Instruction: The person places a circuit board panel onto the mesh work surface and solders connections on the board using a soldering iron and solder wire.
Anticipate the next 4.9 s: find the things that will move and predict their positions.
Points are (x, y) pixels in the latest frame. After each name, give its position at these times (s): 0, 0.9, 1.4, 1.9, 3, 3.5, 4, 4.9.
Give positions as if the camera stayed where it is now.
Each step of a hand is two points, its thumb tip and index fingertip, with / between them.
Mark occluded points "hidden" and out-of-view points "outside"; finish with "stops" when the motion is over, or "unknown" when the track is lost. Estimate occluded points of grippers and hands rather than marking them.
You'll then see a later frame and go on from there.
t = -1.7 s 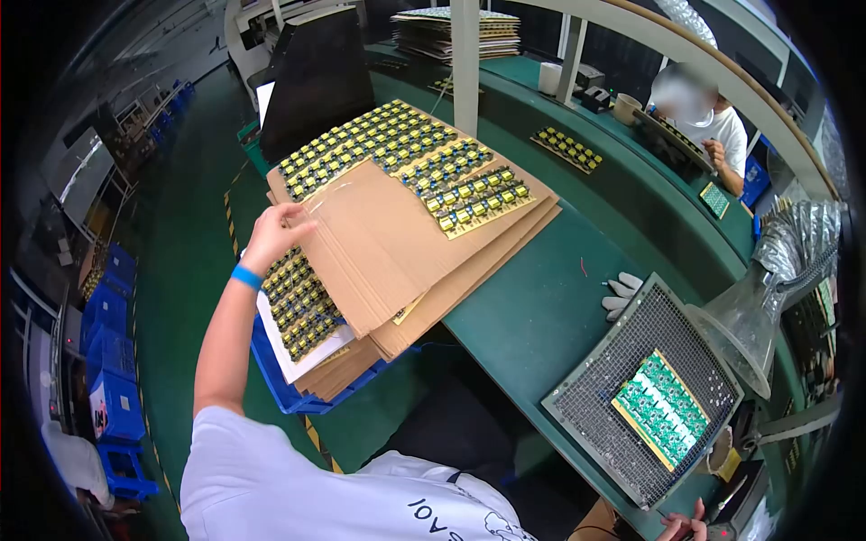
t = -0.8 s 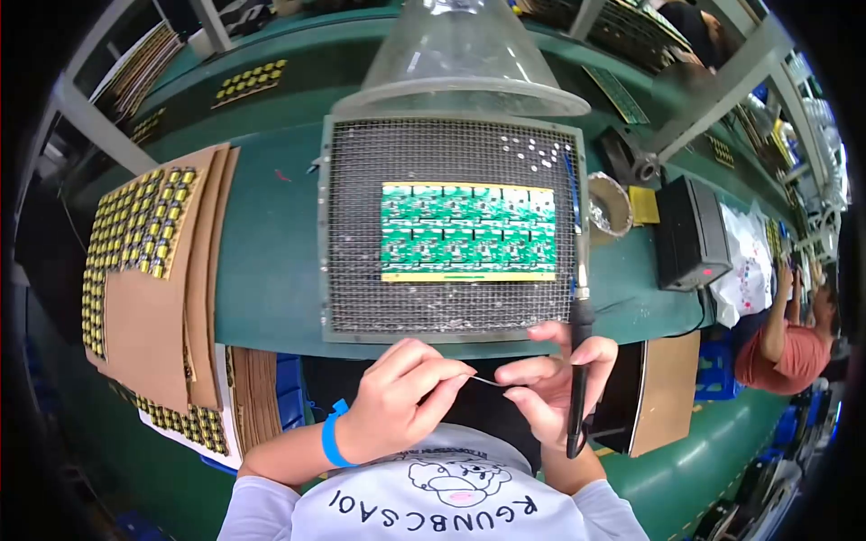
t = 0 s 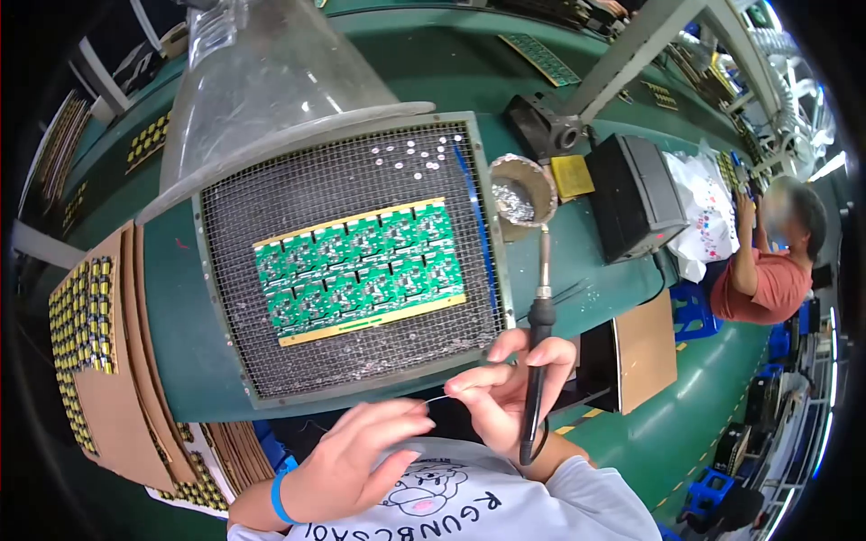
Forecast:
black-handled soldering iron: (540, 331) hidden hidden (658, 262) (542, 235) (544, 244) (532, 264) (535, 267)
left hand: (406, 450)/(424, 416) outside outside unknown

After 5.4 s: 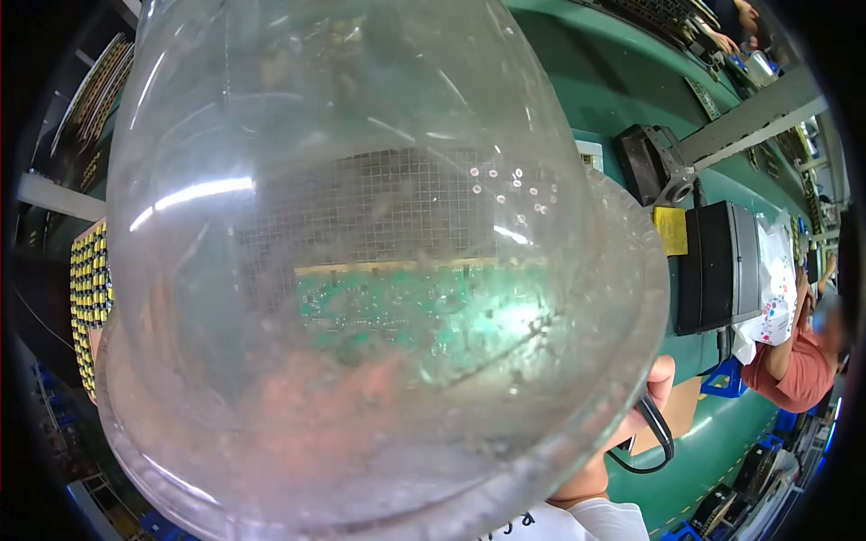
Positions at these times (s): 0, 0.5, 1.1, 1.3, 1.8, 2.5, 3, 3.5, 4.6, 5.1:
black-handled soldering iron: (644, 406) hidden hidden hidden (620, 361) (590, 380) (593, 378) (593, 373) stops
thin silver solder wire: hidden hidden hidden hidden (335, 400) (361, 396) (354, 399) (327, 406) (327, 402) (305, 385)
left hand: (354, 371)/(383, 348) (318, 373)/(325, 351) (318, 374)/(327, 361) (305, 380)/(313, 372) (306, 413)/(305, 410) (328, 416)/(328, 410) (315, 422)/(315, 420) (298, 418)/(296, 417) (291, 420)/(288, 420) (272, 412)/(268, 410)
right hand: (621, 375)/(637, 360) (618, 377)/(634, 365) (621, 367)/(635, 361) (627, 364)/(640, 355) (625, 385)/(645, 356) (597, 400)/(612, 378) (602, 401)/(615, 371) (605, 396)/(615, 369) stops

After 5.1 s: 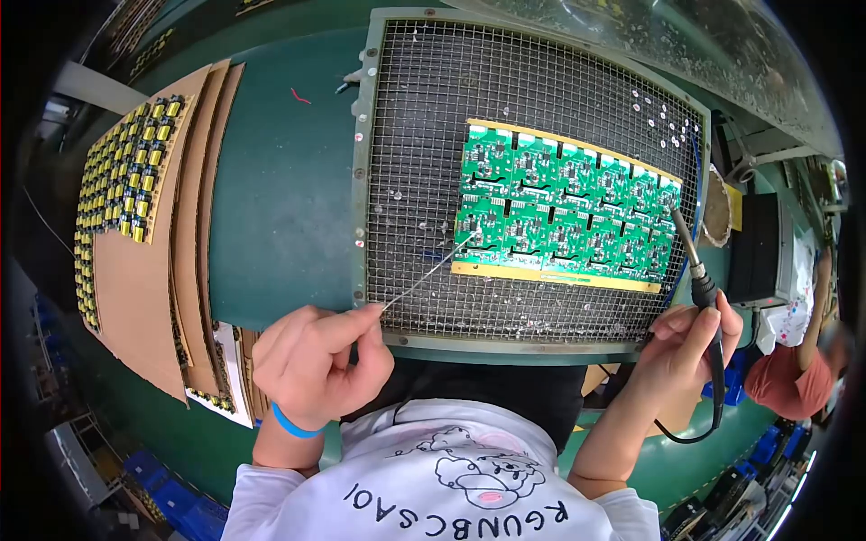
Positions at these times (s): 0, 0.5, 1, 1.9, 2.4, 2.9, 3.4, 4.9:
black-handled soldering iron: (702, 289) (703, 289) (702, 287) (701, 287) (707, 259) (758, 325) hidden hidden
thin silver solder wire: (425, 276) (428, 278) (414, 281) (397, 284) (428, 237) (474, 170) hidden (259, 134)
green circuit board panel: (568, 206) (568, 206) (568, 206) (568, 206) (572, 205) (645, 271) (835, 339) (717, 42)
left hand: (360, 315)/(368, 307) (373, 307)/(379, 298) (350, 319)/(355, 312) (330, 325)/(335, 322) (439, 291)/(436, 230) (496, 329)/(490, 269) (427, 318)/(422, 271) (336, 245)/(274, 158)
right hand: (713, 313)/(718, 291) (713, 310)/(717, 290) (713, 308)/(717, 290) (712, 307)/(717, 288) (672, 268)/(684, 250) (712, 357)/(760, 308) (816, 411)/(830, 327) (777, 65)/(772, 60)

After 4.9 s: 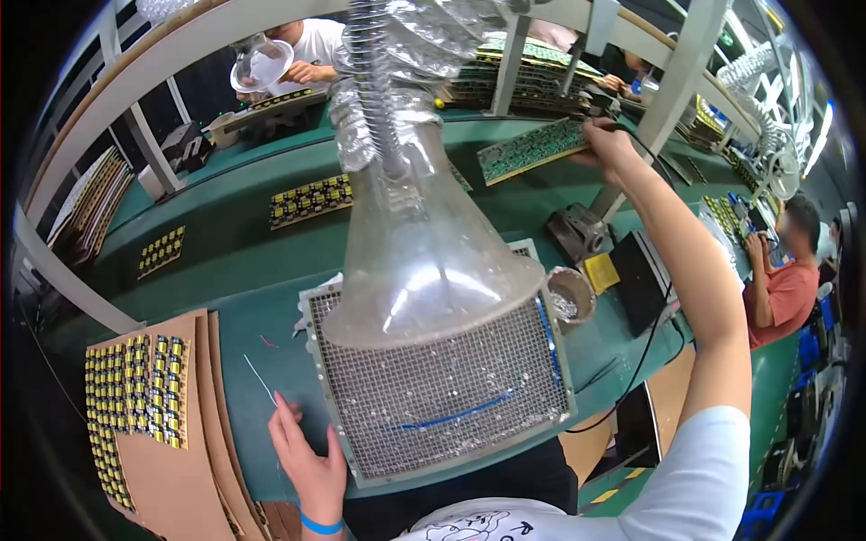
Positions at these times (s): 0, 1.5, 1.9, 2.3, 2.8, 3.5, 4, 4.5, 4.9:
black-handled soldering iron: (617, 128) (568, 345) (568, 337) (577, 335) (584, 324) (634, 309) (623, 322) (460, 355) (462, 355)
thin silver solder wire: (260, 379) hidden (512, 401) hidden hidden hidden hidden (371, 397) (359, 399)
green circuit board panel: (533, 150) (485, 196) stops
left hand: (327, 435)/(276, 394) (410, 446)/(419, 427) (475, 427)/(490, 411) (431, 401)/(451, 370) (437, 408)/(457, 379) (418, 426)/(435, 400) (381, 444)/(386, 417) (346, 445)/(346, 421) (335, 449)/(335, 426)
right hand: (582, 128)/(579, 125) (542, 384)/(561, 354) (545, 377)/(571, 342) (591, 344)/(578, 327) (590, 319)/(582, 317) (642, 325)/(635, 312) (629, 332)/(626, 313) (468, 357)/(459, 345) (473, 351)/(465, 342)

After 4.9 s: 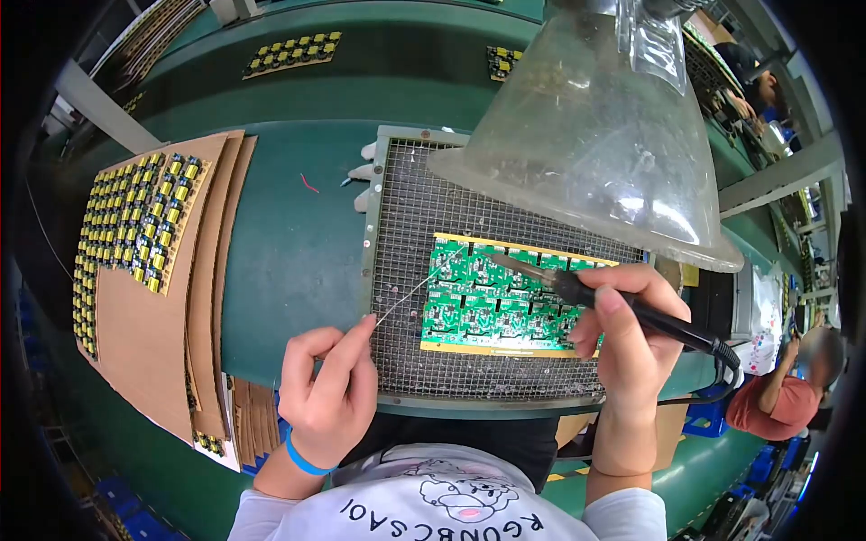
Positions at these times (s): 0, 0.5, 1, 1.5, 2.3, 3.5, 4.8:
black-handled soldering iron: (582, 291) (560, 283) (599, 299) (685, 332) (705, 343) (709, 359) (653, 335)
thin silver solder wire: (410, 292) (396, 285) (382, 301) (419, 359) (313, 453) hidden (441, 366)
left hand: (350, 348)/(366, 320) (334, 346)/(346, 322) (323, 370)/(330, 346) (364, 385)/(378, 368) (396, 440)/(426, 429) (324, 367)/(310, 330) (402, 404)/(423, 384)
right hand: (599, 292)/(590, 275) (578, 282)/(562, 267) (616, 296)/(602, 282) (689, 343)/(696, 322) (712, 359)/(715, 333) (708, 362)/(711, 344) (637, 351)/(653, 324)

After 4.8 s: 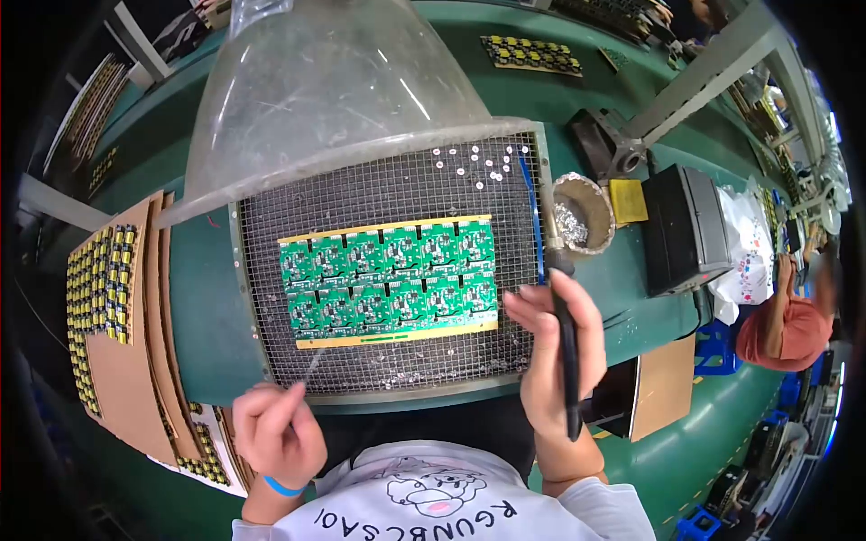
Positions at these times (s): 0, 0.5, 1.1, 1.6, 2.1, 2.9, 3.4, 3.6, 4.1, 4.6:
black-handled soldering iron: (560, 291) (577, 288) (582, 286) (420, 343) (403, 344) (616, 290) (586, 291) stops
thin silver solder wire: (314, 362) (417, 350) (301, 340) (306, 351) hidden hidden hidden hidden hidden hidden
left hand: (288, 402)/(291, 380) (363, 398)/(386, 381) (267, 401)/(273, 383) (268, 409)/(273, 395) (252, 413)/(252, 401) (296, 370)/(294, 360) (301, 321)/(298, 312) stops
right hand: (543, 314)/(555, 276) (597, 320)/(592, 275) (609, 318)/(599, 275) (446, 366)/(435, 335) (434, 362)/(419, 334) (603, 316)/(616, 282) (584, 319)/(594, 285) stops

